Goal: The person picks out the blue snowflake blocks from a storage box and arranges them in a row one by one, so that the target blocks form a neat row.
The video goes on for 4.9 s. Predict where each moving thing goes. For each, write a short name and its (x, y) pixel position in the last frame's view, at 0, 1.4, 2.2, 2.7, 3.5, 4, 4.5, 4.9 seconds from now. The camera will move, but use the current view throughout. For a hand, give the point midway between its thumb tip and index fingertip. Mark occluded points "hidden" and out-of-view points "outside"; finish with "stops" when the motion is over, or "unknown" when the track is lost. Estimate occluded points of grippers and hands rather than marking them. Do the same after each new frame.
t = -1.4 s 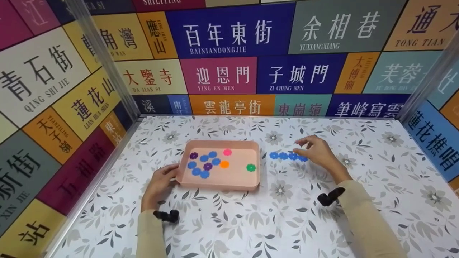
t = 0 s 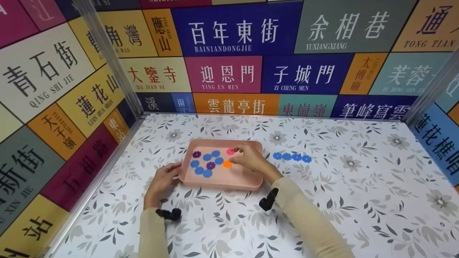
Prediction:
blue snowflake block: (219, 161) (219, 161) (218, 159) (233, 151) (284, 139) (307, 146) (317, 159) (317, 160)
right hand: (234, 152) (224, 158) (225, 159) (238, 149) (289, 138) (312, 144) (321, 157) (315, 150)

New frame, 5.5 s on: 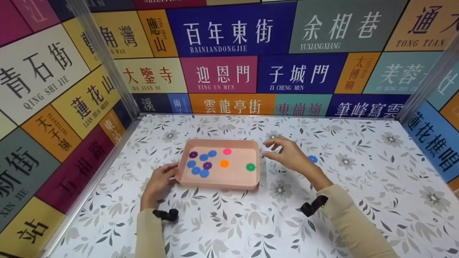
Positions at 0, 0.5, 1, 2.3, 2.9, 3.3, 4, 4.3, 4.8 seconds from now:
blue snowflake block: (204, 173) (204, 173) (204, 173) (204, 174) (203, 174) (204, 174) (217, 166) (229, 162) (260, 154)
right hand: (267, 146) (232, 161) (215, 169) (209, 171) (208, 172) (208, 171) (222, 164) (234, 161) (264, 152)

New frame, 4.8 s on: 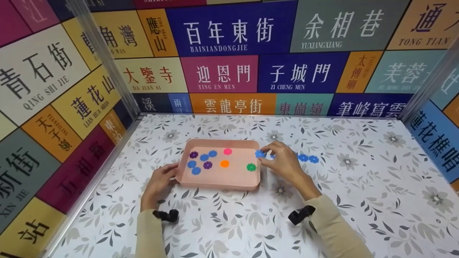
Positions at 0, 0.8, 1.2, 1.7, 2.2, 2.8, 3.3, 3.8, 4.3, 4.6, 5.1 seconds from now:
blue snowflake block: (260, 154) (309, 144) (322, 148) (323, 157) (324, 159) stops
right hand: (265, 152) (314, 141) (326, 145) (327, 156) (328, 157) (327, 157) (320, 145) (287, 145) (250, 152) (232, 154) (214, 162)

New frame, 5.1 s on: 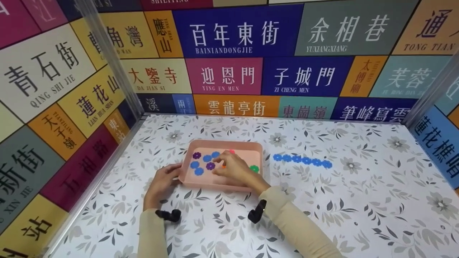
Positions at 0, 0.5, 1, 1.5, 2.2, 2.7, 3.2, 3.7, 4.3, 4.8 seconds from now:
blue snowflake block: (199, 171) (199, 171) (199, 171) (198, 171) (199, 172) (199, 173) (199, 173) (203, 171) (218, 161) (247, 158)
right hand: (218, 164) (207, 165) (205, 167) (203, 169) (204, 170) (204, 170) (203, 170) (207, 169) (222, 160) (251, 156)

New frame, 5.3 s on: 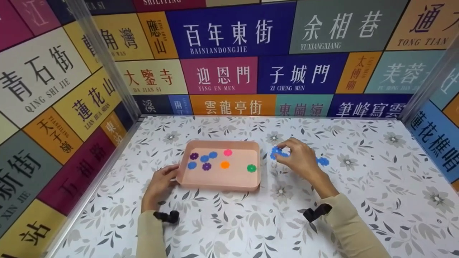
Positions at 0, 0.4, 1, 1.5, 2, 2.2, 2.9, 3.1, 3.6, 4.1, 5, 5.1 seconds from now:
blue snowflake block: (277, 150) (299, 143) (329, 141) (335, 150) (334, 159) stops
right hand: (280, 148) (303, 141) (334, 138) (338, 148) (337, 157) (337, 158) (337, 157) (336, 151) (322, 140) (285, 146) (241, 150) (236, 152)

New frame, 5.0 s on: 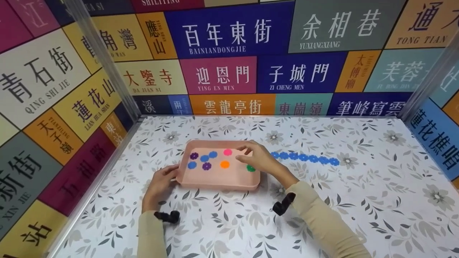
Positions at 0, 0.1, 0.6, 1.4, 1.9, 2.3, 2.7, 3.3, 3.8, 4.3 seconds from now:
right hand: (241, 150) (236, 151) (220, 156) (202, 160) (196, 161) (196, 162) (196, 164) (199, 166) (200, 164) (202, 169)

